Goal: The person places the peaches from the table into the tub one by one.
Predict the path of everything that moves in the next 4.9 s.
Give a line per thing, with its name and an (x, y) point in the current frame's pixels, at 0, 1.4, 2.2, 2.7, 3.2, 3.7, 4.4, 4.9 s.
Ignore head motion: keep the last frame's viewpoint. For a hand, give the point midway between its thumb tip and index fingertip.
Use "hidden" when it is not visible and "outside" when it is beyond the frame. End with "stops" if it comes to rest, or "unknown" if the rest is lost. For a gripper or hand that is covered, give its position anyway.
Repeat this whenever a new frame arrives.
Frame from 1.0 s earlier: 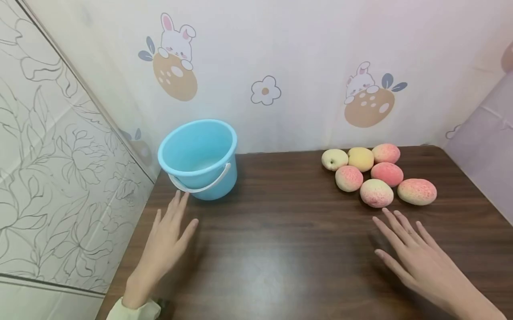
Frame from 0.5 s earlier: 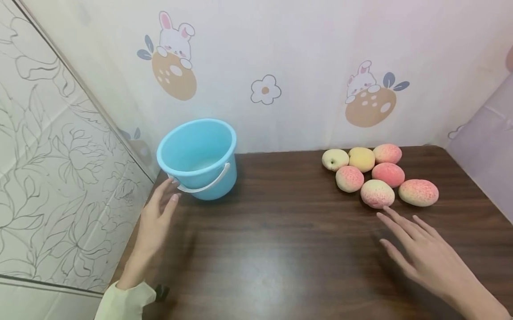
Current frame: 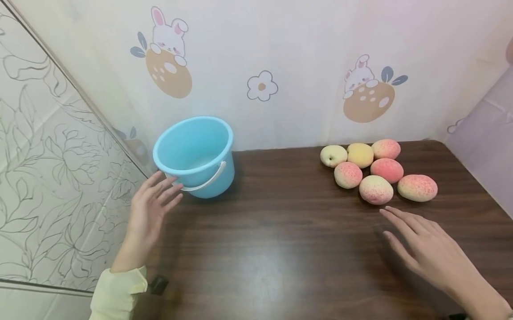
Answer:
light blue plastic bucket: (196, 157) (197, 159) (206, 173) (216, 181) (222, 187) (231, 195) (236, 201) (236, 200)
left hand: (168, 176) (166, 166) (172, 175) (180, 180) (185, 183) (193, 190) (197, 195) (197, 195)
right hand: (392, 223) (395, 202) (381, 193) (377, 190) (374, 189) (374, 189) (372, 192) (371, 195)

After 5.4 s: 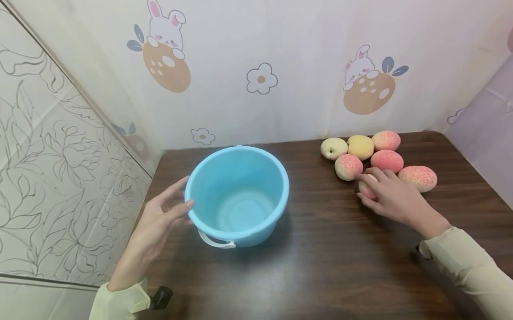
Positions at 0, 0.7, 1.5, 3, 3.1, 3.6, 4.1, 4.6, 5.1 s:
cream and pink peach: (370, 187) (341, 169) (297, 150) (244, 192) (244, 196) (248, 201) (256, 205) stops
right hand: (370, 191) (338, 171) (294, 153) (247, 203) (249, 205) (252, 213) (261, 214) (262, 217) (257, 216)

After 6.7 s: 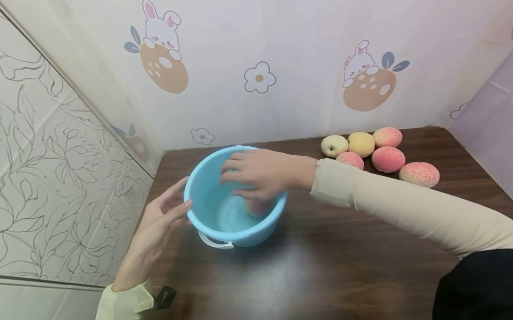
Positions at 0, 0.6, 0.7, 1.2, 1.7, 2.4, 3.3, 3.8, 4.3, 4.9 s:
pale yellow-green peach: (334, 147) (334, 147) (334, 147) (334, 147) (334, 147) (334, 147) (333, 146) (331, 145) (329, 143) (318, 140)
right hand: (235, 190) (251, 166) (254, 161) (276, 141) (301, 129) (325, 129) (328, 143) (326, 146) (325, 144) (316, 141)

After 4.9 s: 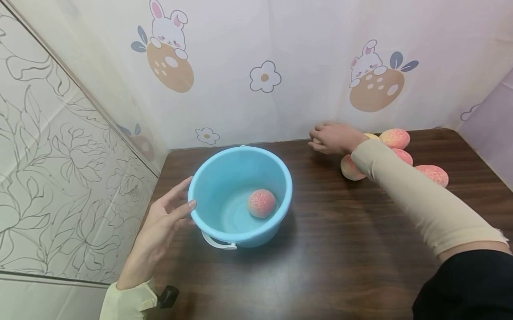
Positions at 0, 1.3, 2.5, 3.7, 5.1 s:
pale yellow-green peach: (323, 141) (299, 123) (263, 131) (231, 183) (234, 193)
right hand: (321, 142) (297, 125) (260, 135) (230, 191) (239, 201)

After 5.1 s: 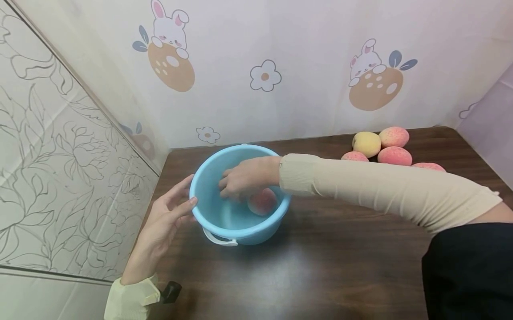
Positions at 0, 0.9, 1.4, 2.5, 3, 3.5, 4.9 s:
right hand: (240, 199) (247, 195) (248, 189) (259, 161) (281, 149) (307, 142) (346, 155)

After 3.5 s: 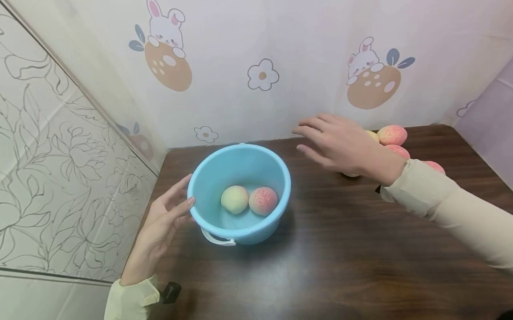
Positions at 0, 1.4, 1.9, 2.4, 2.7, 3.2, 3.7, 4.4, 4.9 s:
pink speckled peach: (350, 172) (350, 172) (354, 165) (352, 166) (351, 168) (352, 167) (348, 166) (332, 157) (318, 146)
right hand: (305, 141) (344, 154) (349, 160) (347, 164) (346, 167) (347, 166) (340, 163) (324, 151) (312, 142)

